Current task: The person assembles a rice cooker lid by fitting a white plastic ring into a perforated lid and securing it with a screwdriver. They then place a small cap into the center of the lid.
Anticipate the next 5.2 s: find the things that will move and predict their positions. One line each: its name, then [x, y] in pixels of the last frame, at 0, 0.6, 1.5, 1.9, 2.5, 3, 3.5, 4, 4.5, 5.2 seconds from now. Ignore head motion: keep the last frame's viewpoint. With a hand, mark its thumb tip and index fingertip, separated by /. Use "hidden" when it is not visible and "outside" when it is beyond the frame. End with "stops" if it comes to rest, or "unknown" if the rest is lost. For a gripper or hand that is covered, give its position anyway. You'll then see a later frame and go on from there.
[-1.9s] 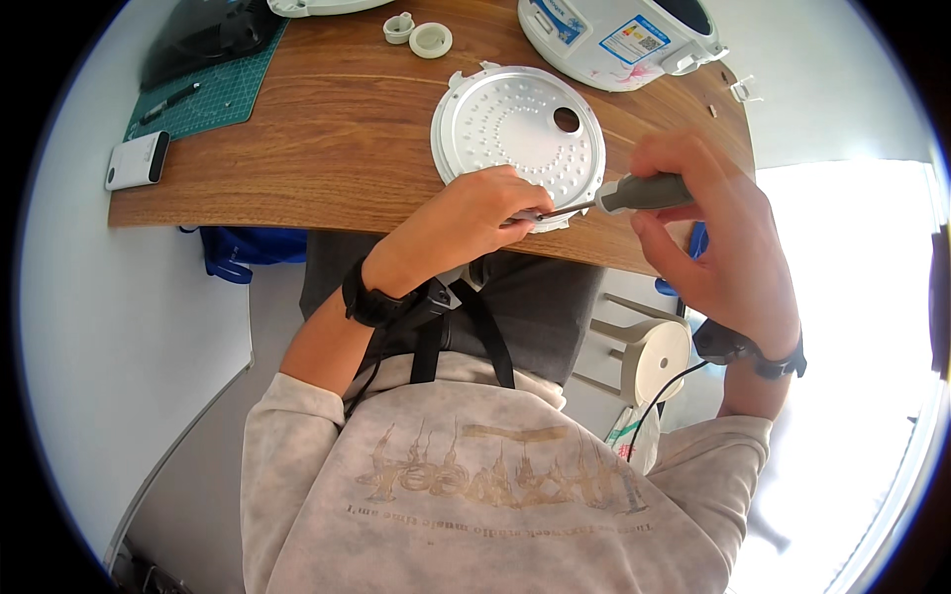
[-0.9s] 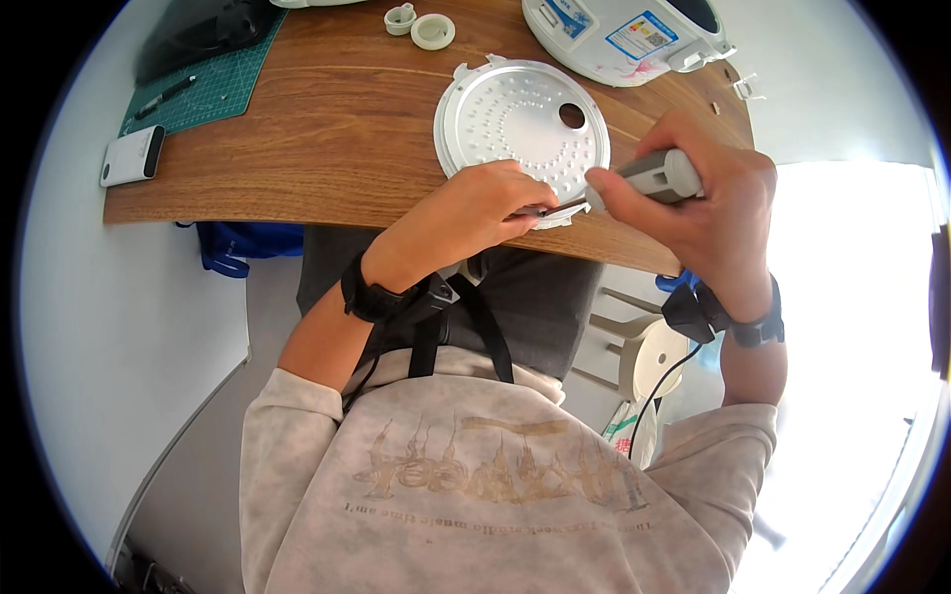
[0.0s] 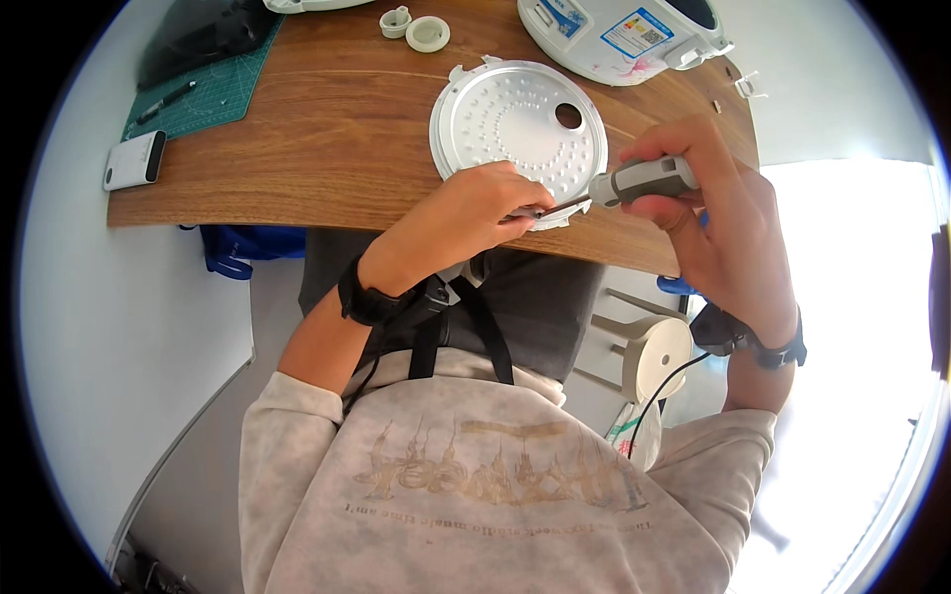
round perforated metal lid with white ring: [519, 143] [517, 143] [519, 142] [520, 143] [519, 142] [522, 142] [519, 142] [519, 142] [521, 144] [487, 151]
gray-handled screwdriver: [618, 187] [610, 192] [629, 195] [632, 195] [639, 190] [637, 192] [622, 203] [631, 196] [733, 238] [706, 177]
left hand: [535, 226]/[547, 207] [535, 227]/[546, 209] [533, 225]/[540, 207] [531, 223]/[544, 207] [530, 225]/[549, 204] [532, 223]/[548, 201] [531, 223]/[538, 206] [532, 225]/[546, 206] [524, 229]/[553, 207] [382, 176]/[416, 173]
right hand: [643, 194]/[639, 152] [609, 197]/[625, 166] [616, 188]/[645, 148] [651, 211]/[640, 142] [630, 190]/[661, 139] [627, 181]/[661, 132] [617, 220]/[620, 159] [595, 212]/[641, 150] [729, 220]/[756, 185] [685, 171]/[690, 145]

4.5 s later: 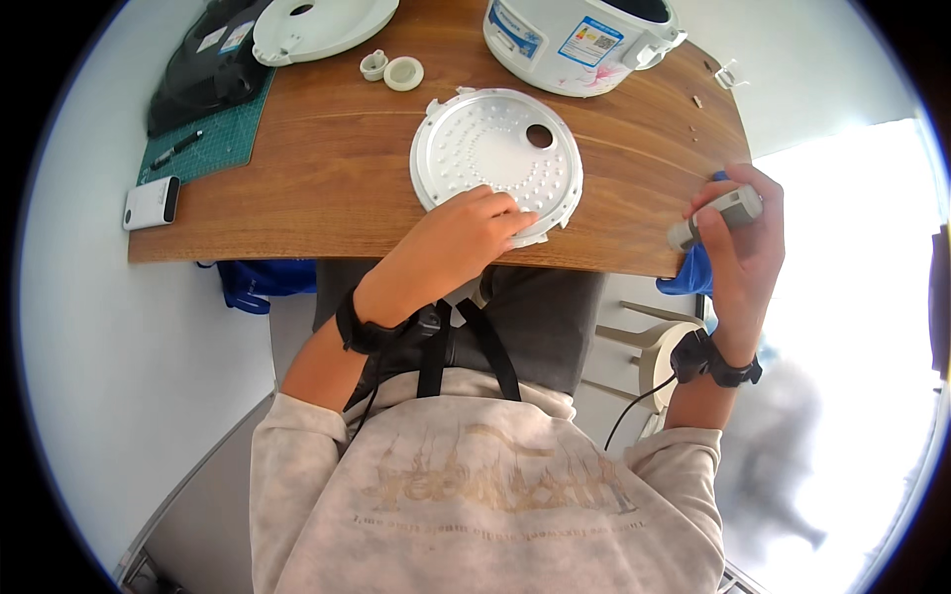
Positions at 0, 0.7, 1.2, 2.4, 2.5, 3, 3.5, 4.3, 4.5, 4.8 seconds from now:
round perforated metal lid with white ring: [496, 166] [466, 176] [444, 168] [459, 180] [460, 176] [483, 176] [486, 162] [504, 168] stops
gray-handled screwdriver: [704, 224] [688, 173] [684, 180] [693, 186] stops
left hand: [509, 246]/[533, 222] [373, 209]/[403, 204] [378, 169]/[359, 139] [409, 216]/[385, 172] [410, 221]/[390, 170] [433, 245]/[431, 168] [441, 215]/[443, 156] [282, 150]/[279, 139] [220, 159]/[214, 148] [228, 151]/[222, 148]
right hand: [700, 207]/[723, 167] [668, 170]/[669, 144] [663, 173]/[660, 147] [546, 198]/[530, 173] [545, 203]/[532, 190] [552, 227]/[542, 215] [556, 213]/[546, 204] [535, 235]/[535, 226] [532, 229]/[532, 221] [513, 230]/[516, 220]

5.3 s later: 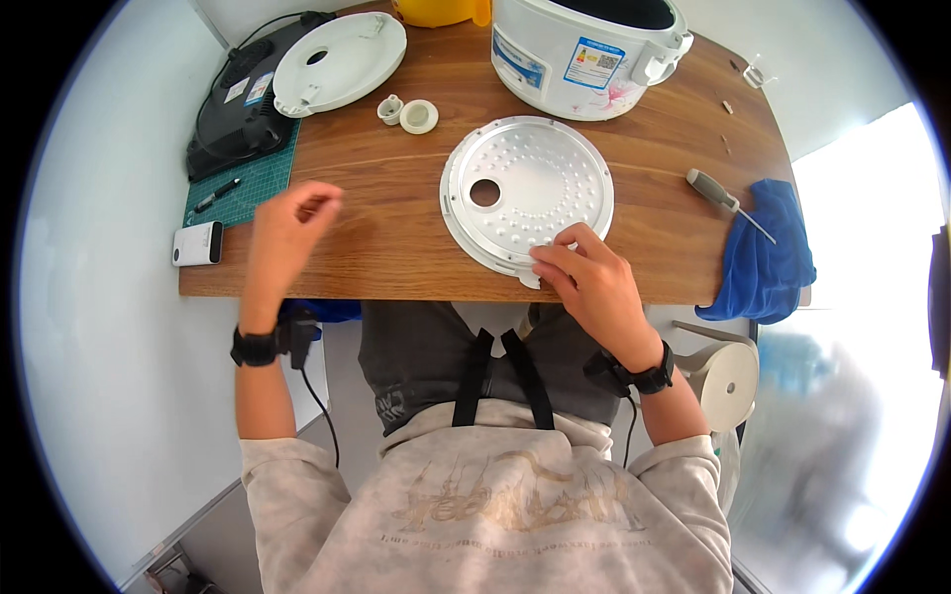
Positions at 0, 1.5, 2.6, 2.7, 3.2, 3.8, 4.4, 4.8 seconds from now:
left hand: [334, 205]/[332, 198] [505, 261]/[517, 238] [502, 255]/[508, 238] [503, 260]/[510, 242] [497, 263]/[514, 247] [506, 261]/[513, 244] [498, 262]/[512, 238] [497, 261]/[498, 248]

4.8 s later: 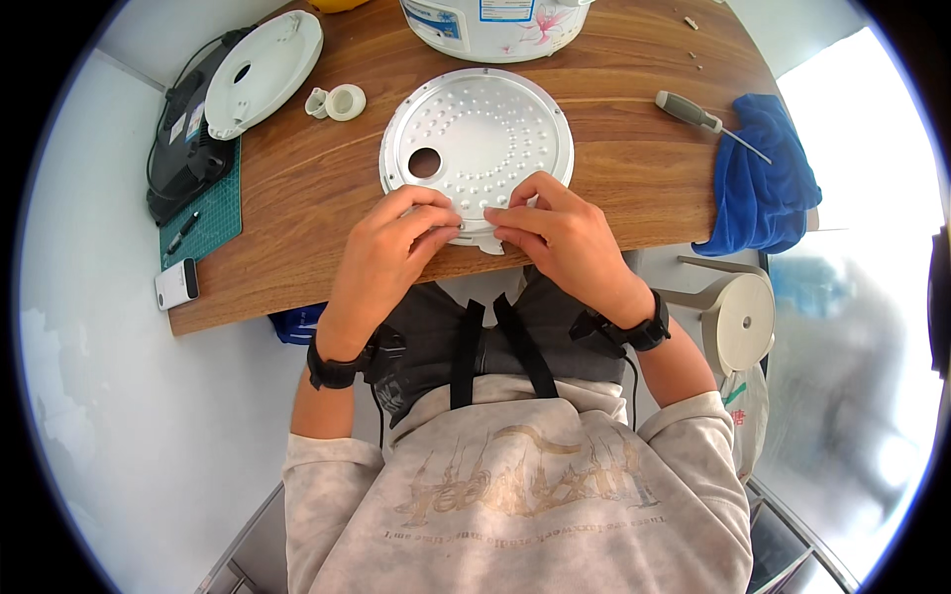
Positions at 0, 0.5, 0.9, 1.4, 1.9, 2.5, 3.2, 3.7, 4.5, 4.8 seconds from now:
round perforated metal lid with white ring: [477, 156] [476, 156] [476, 156] [477, 157] [475, 156] [478, 151] [481, 151] [485, 153] [424, 166] [420, 169]
gray-handled screwdriver: [712, 125] [712, 125] [712, 125] [712, 125] [712, 125] [712, 125] [712, 125] [712, 125] [702, 118] [731, 120]
left hand: [453, 234]/[452, 219] [456, 234]/[458, 221] [461, 236]/[449, 225] [460, 232]/[451, 215] [454, 233]/[456, 221] [460, 224]/[463, 213] [478, 225]/[473, 211] [488, 228]/[482, 216] [459, 236]/[451, 231] [464, 235]/[455, 232]
right hand: [502, 237]/[493, 221] [501, 237]/[492, 221] [502, 236]/[493, 220] [501, 235]/[493, 219] [503, 235]/[493, 221] [520, 220]/[505, 205] [517, 223]/[510, 214] [532, 224]/[520, 214] [708, 127]/[695, 102] [720, 132]/[715, 94]

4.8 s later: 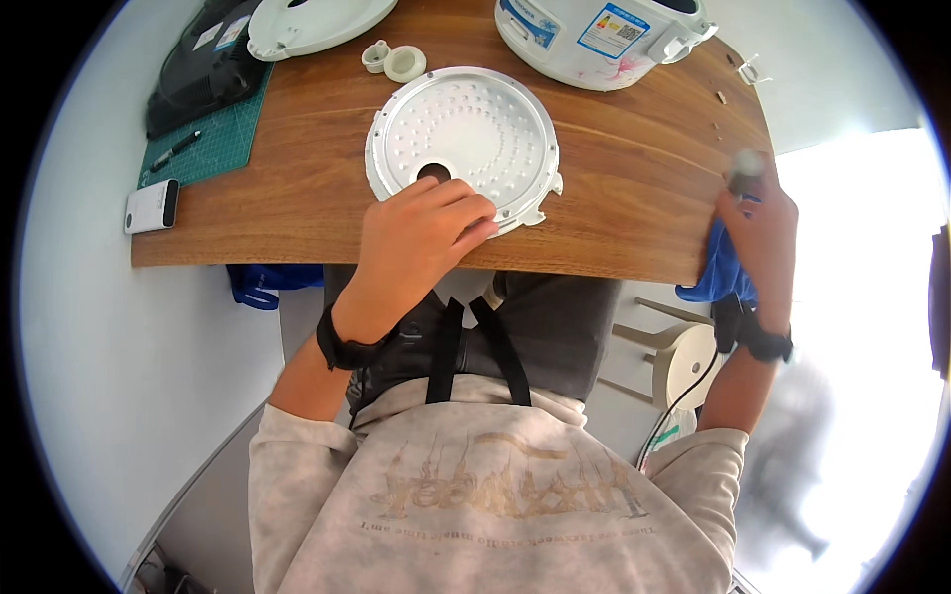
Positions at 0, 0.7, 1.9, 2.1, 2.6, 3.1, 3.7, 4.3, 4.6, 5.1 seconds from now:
gray-handled screwdriver: [741, 186] [624, 173] [593, 177] [581, 178] [574, 168] [586, 174] [607, 184] [582, 194] [583, 186] [566, 165]
left hand: [486, 227]/[479, 222] [504, 224]/[510, 206] [503, 222]/[505, 203] [503, 222]/[507, 204] [502, 222]/[508, 205] [503, 222]/[511, 201] [503, 221]/[509, 200] [503, 223]/[510, 202] stops
right hand: [730, 193]/[734, 161] [635, 191]/[667, 118] [658, 186]/[616, 119] [636, 187]/[600, 133] [575, 202]/[602, 129] [592, 155]/[622, 126] [646, 191]/[649, 157] [641, 223]/[617, 176] [625, 205]/[602, 161] [546, 170]/[591, 125]

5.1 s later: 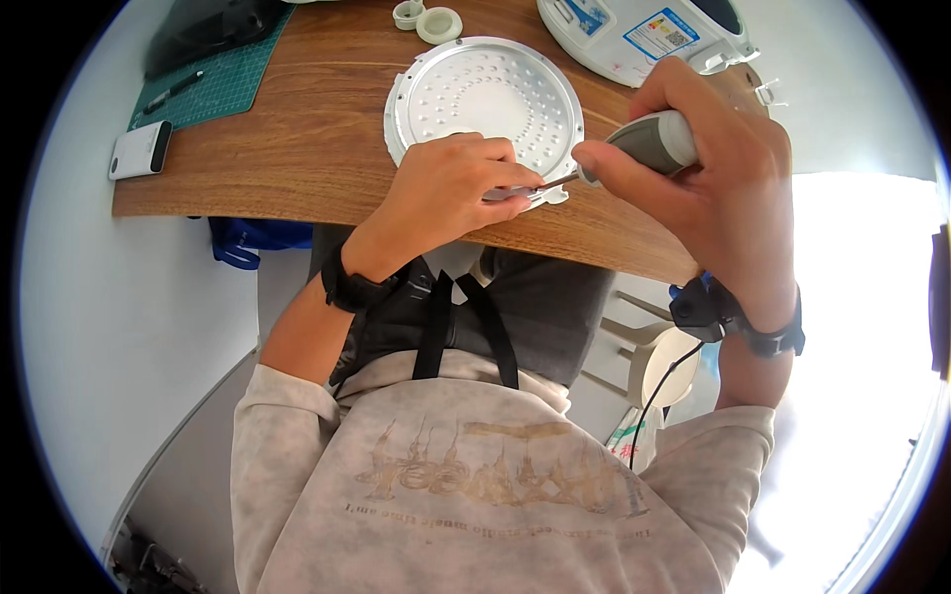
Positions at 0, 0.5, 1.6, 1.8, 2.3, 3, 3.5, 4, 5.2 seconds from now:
gray-handled screwdriver: [620, 157] [644, 180] [642, 175] [641, 167] [633, 180] [640, 171] [633, 163] [627, 177] [631, 172]
right hand: [592, 158]/[648, 125] [662, 186]/[688, 161] [687, 201]/[680, 168] [675, 188]/[671, 153] [639, 185]/[669, 165] [673, 188]/[678, 155] [674, 179]/[657, 144] [635, 186]/[660, 152] [677, 186]/[672, 180]

